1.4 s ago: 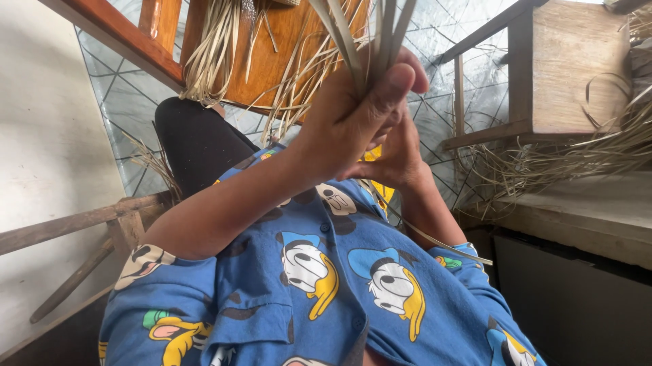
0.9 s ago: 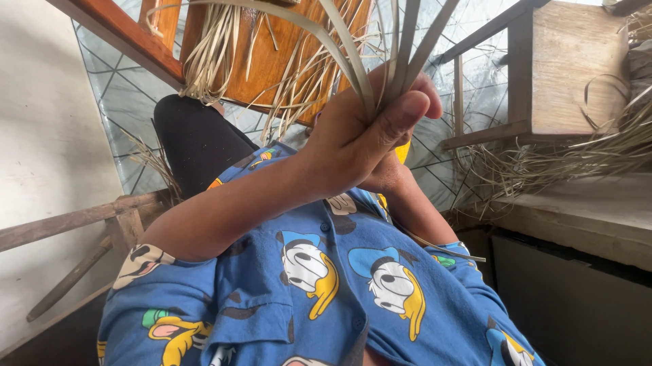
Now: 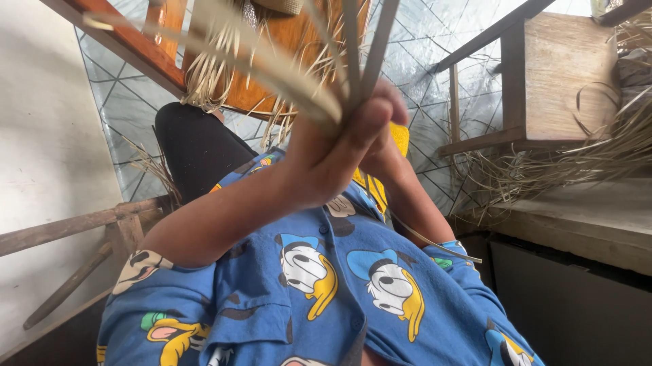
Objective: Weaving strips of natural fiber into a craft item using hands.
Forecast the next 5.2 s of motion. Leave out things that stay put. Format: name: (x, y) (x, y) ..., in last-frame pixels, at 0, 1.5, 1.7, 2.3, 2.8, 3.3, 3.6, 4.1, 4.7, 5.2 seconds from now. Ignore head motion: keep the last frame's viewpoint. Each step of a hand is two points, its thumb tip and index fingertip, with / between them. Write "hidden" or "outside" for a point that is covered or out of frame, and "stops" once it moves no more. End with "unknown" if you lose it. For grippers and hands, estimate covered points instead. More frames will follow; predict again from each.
bundle of long pale fiber strips: (348, 107) (285, 113) (265, 122) (289, 125) (273, 148) (258, 154) (238, 127) (245, 124) (242, 180) (242, 180)
right hand: (334, 129)/(330, 111) (339, 72)/(339, 72) (338, 78)/(338, 77) (322, 98)/(326, 102) (323, 120)/(310, 117) (279, 91)/(258, 94) (238, 103)/(232, 103) (366, 96)/(367, 93) (344, 110)/(345, 110) (354, 108)/(349, 99)

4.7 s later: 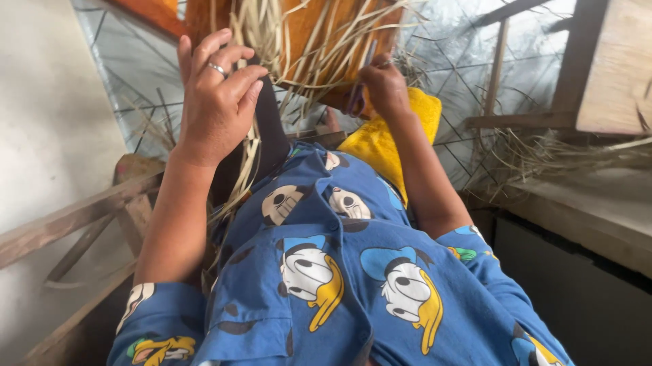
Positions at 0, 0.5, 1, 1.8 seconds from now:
single thin fiber strip: hidden (349, 85) (352, 77) (335, 77)
left hand: (259, 80)/(264, 78) (261, 85)/(270, 79) (331, 80)/(337, 91) (328, 83)/(319, 83)
right hand: (363, 77)/(363, 76) (377, 81)/(373, 70) (377, 56)/(373, 54) (335, 85)/(334, 76)

